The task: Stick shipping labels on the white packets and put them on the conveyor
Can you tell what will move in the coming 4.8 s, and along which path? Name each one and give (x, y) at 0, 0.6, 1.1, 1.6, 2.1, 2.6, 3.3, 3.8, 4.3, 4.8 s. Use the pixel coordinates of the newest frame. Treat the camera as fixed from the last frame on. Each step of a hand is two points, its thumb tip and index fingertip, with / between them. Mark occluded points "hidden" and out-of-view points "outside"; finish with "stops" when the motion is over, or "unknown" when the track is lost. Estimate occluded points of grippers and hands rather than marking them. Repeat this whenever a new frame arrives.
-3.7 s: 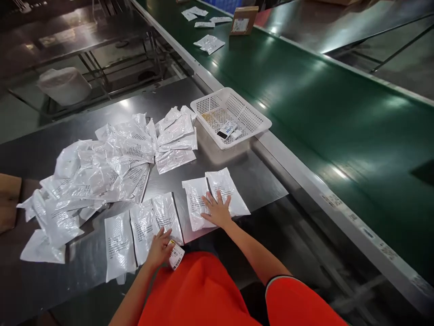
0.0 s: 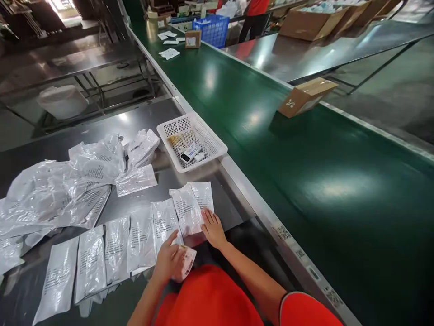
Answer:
strip of shipping labels: (184, 263) (204, 260) (212, 263) (211, 260) (211, 261) (198, 241) (222, 265) (221, 264) (221, 263) (203, 260)
white plastic packet: (203, 199) (213, 209) stops
left hand: (181, 247)/(182, 256) (202, 253)/(201, 255) (211, 258)/(209, 256) (212, 254)/(210, 255) (210, 254)/(208, 255) (193, 238)/(198, 245) (221, 266)/(221, 276) unknown
right hand: (202, 225)/(198, 211) (229, 223)/(219, 216) (202, 211)/(199, 205) (181, 196)/(184, 197) (175, 206)/(172, 197) (194, 211)/(186, 213) (218, 245)/(217, 246) (205, 196)/(205, 198) (201, 216)/(197, 204) (200, 228)/(196, 221)

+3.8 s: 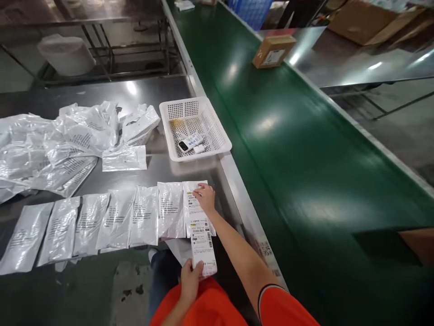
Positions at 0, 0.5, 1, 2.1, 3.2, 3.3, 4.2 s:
strip of shipping labels: (190, 263) (191, 261) (173, 254) hidden (117, 270) (127, 251) (111, 256)
right hand: (194, 190)/(193, 192) (184, 209)/(183, 195) (179, 223)/(177, 214) (159, 205)/(163, 192) (121, 260)/(120, 257) (131, 232)/(131, 234) (138, 211)/(140, 199)

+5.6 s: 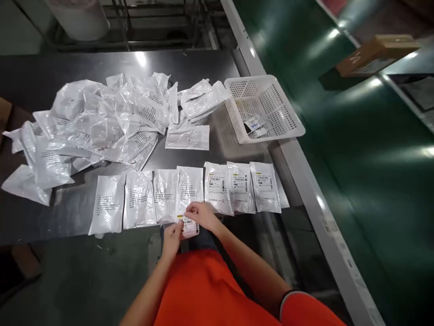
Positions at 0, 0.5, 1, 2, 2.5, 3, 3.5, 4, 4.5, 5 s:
strip of shipping labels: (189, 225) (192, 222) (185, 249) (156, 240) (165, 227) (175, 243) (138, 239) (135, 234) (140, 236) (111, 246)
right hand: (185, 210)/(186, 211) (191, 187)/(191, 190) (181, 188)/(185, 176) (173, 206)/(169, 195) (167, 214)/(166, 215) (170, 182)/(173, 172) (168, 199)/(174, 187) (132, 227)/(134, 225) (135, 180)/(137, 181) (138, 204)/(134, 194)

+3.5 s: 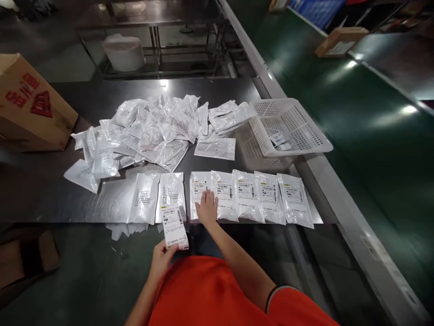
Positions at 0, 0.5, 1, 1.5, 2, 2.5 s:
strip of shipping labels: (174, 229) (172, 224) (171, 230) (151, 231) (155, 231) (140, 218)
left hand: (178, 242)/(179, 240) (168, 232)/(167, 220) (169, 236)/(173, 239) (153, 240)/(158, 238) (150, 238)/(151, 229) (136, 210)/(140, 216)
right hand: (197, 199)/(202, 190) (171, 217)/(171, 216) (168, 179)/(169, 181) (169, 201)/(165, 192) (152, 210)/(154, 208) (140, 210)/(141, 211)

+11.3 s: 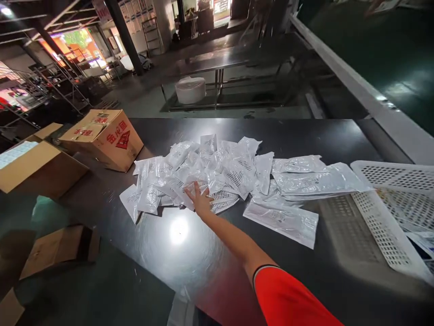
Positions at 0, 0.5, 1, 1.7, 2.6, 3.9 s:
strip of shipping labels: hidden hidden outside hidden (223, 323) outside
white plastic packet: (221, 200) (224, 208) outside (242, 274) (221, 269) (222, 271)
white plastic packet: hidden (222, 204) outside (263, 289) (256, 287) (248, 275)
white plastic packet: hidden (223, 206) outside outside outside outside
white plastic packet: (281, 220) (281, 220) (281, 220) (281, 220) (281, 220) (326, 245)
right hand: (197, 201)/(186, 188) (197, 217)/(196, 218) outside (249, 299)/(253, 270) (256, 286)/(264, 265) (326, 253)/(312, 251)

